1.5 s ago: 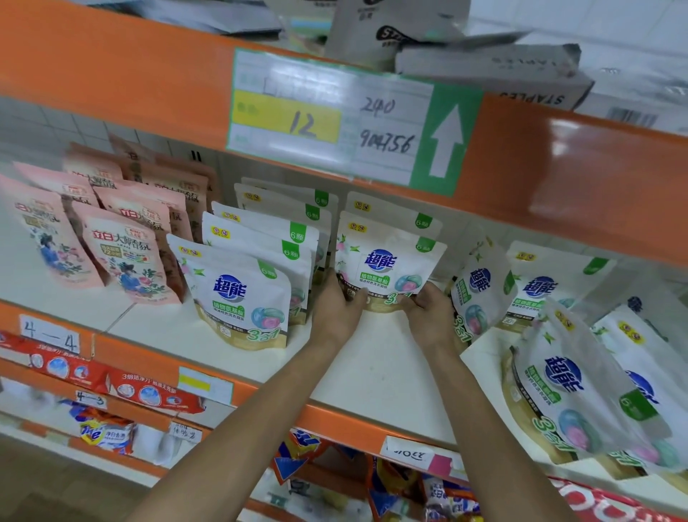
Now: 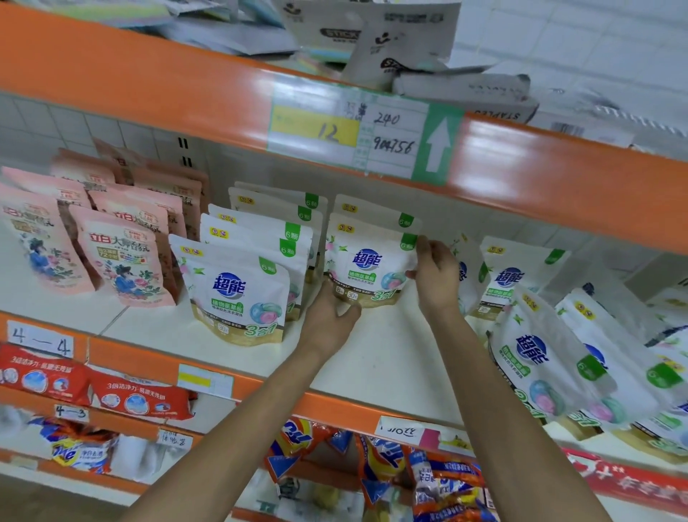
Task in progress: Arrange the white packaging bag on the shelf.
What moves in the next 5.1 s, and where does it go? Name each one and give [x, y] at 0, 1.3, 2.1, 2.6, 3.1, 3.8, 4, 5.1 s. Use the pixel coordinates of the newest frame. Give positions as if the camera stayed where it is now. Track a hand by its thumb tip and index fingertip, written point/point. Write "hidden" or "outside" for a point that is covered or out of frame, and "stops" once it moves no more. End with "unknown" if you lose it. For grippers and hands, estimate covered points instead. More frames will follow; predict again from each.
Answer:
white detergent pouch: [371, 264] [377, 231] stops
white detergent pouch: [466, 271] [464, 293] [434, 347] [411, 324] [393, 334] [386, 304] [378, 295] [368, 280]
left hand: [358, 304]/[346, 274] [363, 339]/[362, 317] [393, 354]/[393, 324] [346, 336]/[358, 336] [377, 364]/[373, 325] [363, 323]/[352, 301] [359, 327]/[343, 302] [350, 307]/[332, 284]
right hand: [422, 239]/[411, 249] [464, 322]/[455, 342] [459, 367]/[449, 365] [436, 338]/[426, 350] [423, 341]/[414, 352] [393, 332]/[395, 318] [388, 322]/[389, 312] [390, 317]/[386, 311]

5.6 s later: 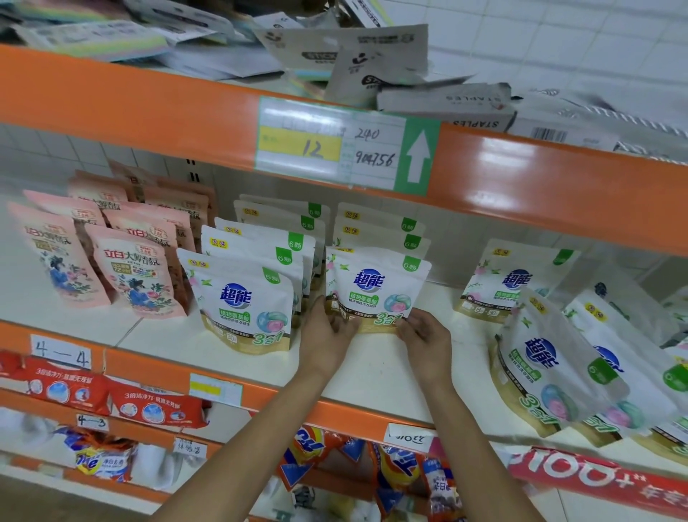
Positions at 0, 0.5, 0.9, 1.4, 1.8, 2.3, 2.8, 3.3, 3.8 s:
white detergent pouch: [372, 287] [381, 276] stops
white detergent pouch: [549, 366] [549, 366] [549, 366] [549, 370] [546, 370] [478, 378] [382, 337] [370, 317] [370, 313]
left hand: [359, 317]/[342, 296] [411, 339]/[413, 330] [499, 358]/[491, 324] [507, 376]/[507, 323] [508, 379]/[502, 330] [447, 390]/[431, 355] [363, 353]/[346, 322] [357, 344]/[329, 308] [356, 337]/[327, 304]
right hand: [400, 323]/[400, 312] [443, 373]/[434, 359] [559, 444]/[567, 458] [562, 423]/[577, 417] [559, 414]/[550, 429] [503, 406]/[516, 434] [400, 372]/[402, 350] [386, 347]/[391, 332] [386, 345]/[392, 330]

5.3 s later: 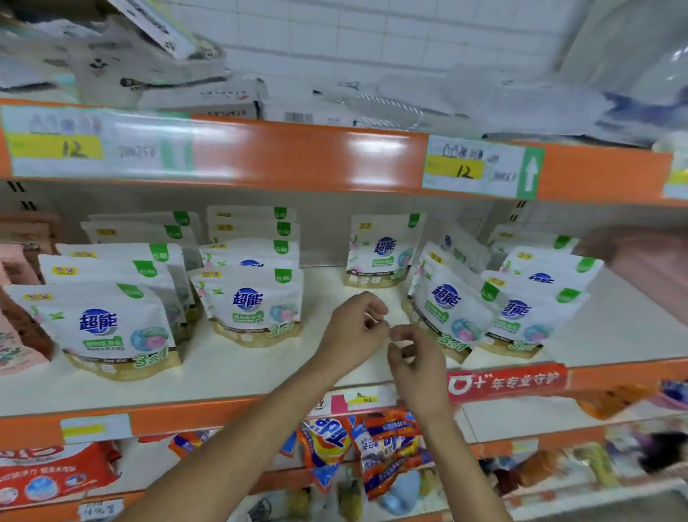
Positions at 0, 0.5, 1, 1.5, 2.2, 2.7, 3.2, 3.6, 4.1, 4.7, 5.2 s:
white detergent pouch: [450, 305] [450, 306] [413, 332] [314, 349] [242, 331] [243, 331] [239, 331] stops
white detergent pouch: [520, 316] [520, 316] [520, 316] [520, 316] [520, 316] [520, 316] [520, 316] [520, 316] [520, 316] [509, 316] [476, 322]
left hand: [383, 323]/[387, 313] [426, 323]/[423, 283] [383, 343]/[379, 331] [275, 363]/[276, 347] [203, 346]/[203, 346] [210, 356]/[210, 340] [213, 368]/[210, 341] [277, 388]/[284, 369] [429, 420]/[440, 421] [455, 394]/[460, 392] [421, 392]/[427, 392]
right hand: [393, 347]/[389, 335] [477, 355]/[484, 340] [436, 353]/[436, 355] [336, 373]/[337, 357] [268, 350]/[267, 336] [269, 352]/[270, 337] [276, 355]/[286, 340] [321, 368]/[331, 352] [479, 371]/[482, 354] [532, 327]/[567, 323] [508, 342]/[502, 336]

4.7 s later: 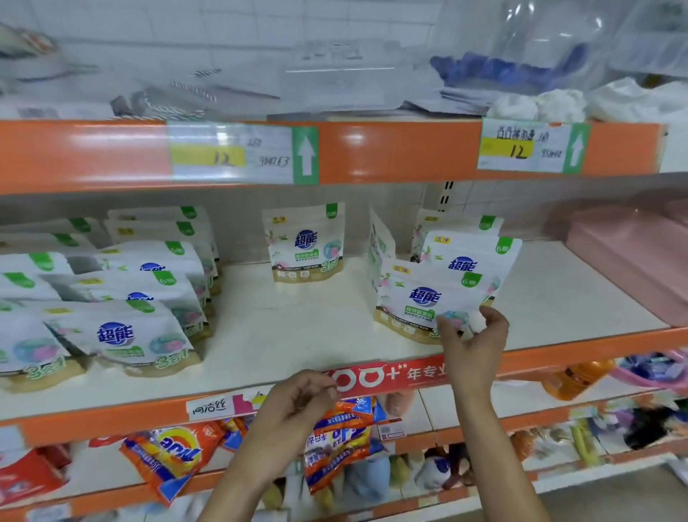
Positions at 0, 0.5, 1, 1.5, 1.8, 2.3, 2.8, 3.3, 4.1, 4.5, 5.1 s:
white detergent pouch: [427, 303] [391, 311] [344, 308] [342, 304] [343, 298] [330, 291] [324, 291] [296, 274] [260, 254] [258, 253] [260, 235]
white detergent pouch: [305, 242] [305, 242] [305, 242] [306, 241] [302, 235] [277, 231] [275, 235] [273, 211] stops
left hand: [334, 391]/[342, 388] [307, 389]/[313, 389] [256, 321]/[262, 316] [280, 276]/[284, 264] [272, 264]/[280, 259] [245, 261]/[251, 255] [251, 275]/[253, 264] [260, 283]/[258, 277] [253, 275]/[237, 258] [263, 280]/[249, 271] [361, 292]/[357, 281]
right hand: [440, 314]/[479, 308] [416, 331]/[411, 325] [355, 332]/[359, 325] [360, 326]/[356, 317] [361, 322]/[357, 309] [351, 311]/[346, 295] [344, 314]/[341, 298] [320, 298]/[321, 283] [294, 270]/[295, 263] [298, 273]/[303, 264] [389, 313]/[376, 307]

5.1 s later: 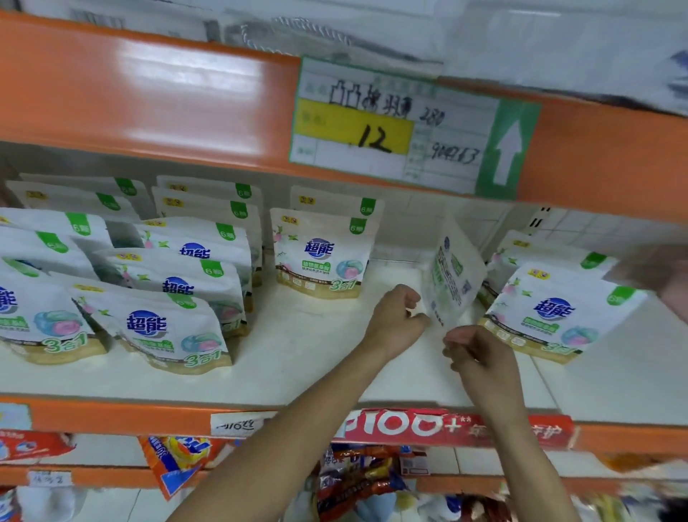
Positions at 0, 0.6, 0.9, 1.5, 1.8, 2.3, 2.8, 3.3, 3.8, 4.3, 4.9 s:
white detergent pouch: [449, 274] [455, 283] [406, 303] [335, 279] [324, 275] [317, 274] [319, 251] stops
white detergent pouch: [556, 313] [556, 313] [556, 313] [556, 313] [556, 313] [556, 313] [556, 313] [552, 312] [498, 336] [364, 324] [316, 305]
left hand: [423, 317]/[419, 301] [416, 308]/[420, 298] [362, 317]/[374, 301] [311, 313]/[304, 287] [306, 321]/[293, 288] [326, 327]/[315, 307] [428, 322]/[436, 316] [514, 321]/[508, 305] [455, 342]/[456, 332] [323, 336]/[320, 325] [295, 337]/[281, 311]
right hand: [457, 350]/[444, 340] [477, 363]/[467, 353] [431, 339]/[452, 311] [360, 303]/[363, 293] [350, 303]/[352, 290] [356, 310]/[358, 290] [478, 341]/[476, 327] [607, 357]/[616, 337] [513, 357]/[518, 339] [387, 348]/[388, 330] [343, 328]/[344, 312]

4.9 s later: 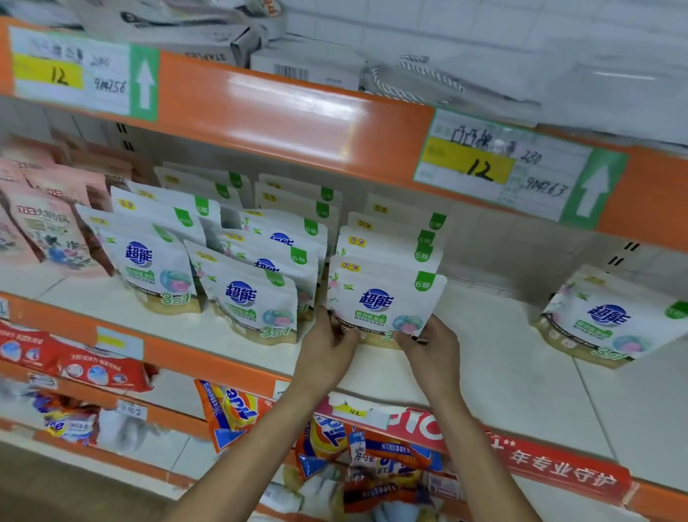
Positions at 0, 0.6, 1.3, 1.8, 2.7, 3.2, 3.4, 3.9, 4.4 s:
white detergent pouch: [378, 303] [380, 300] [384, 283] stops
white detergent pouch: [609, 319] [609, 319] [609, 319] [611, 318] [473, 355] [376, 333] [371, 327] stops
left hand: [355, 329]/[345, 304] [367, 348]/[360, 322] [543, 363]/[546, 351] [570, 326]/[552, 295] [422, 353]/[424, 345] [337, 334]/[335, 340] [339, 333]/[339, 316] [346, 340]/[335, 312] [344, 344]/[332, 313]
right hand: [398, 330]/[402, 316] [413, 343]/[425, 322] [627, 359]/[671, 359] [611, 346]/[625, 334] [484, 381]/[483, 377] [385, 366]/[400, 356] [381, 359]/[392, 344] [383, 353]/[394, 336] [399, 349]/[397, 348]

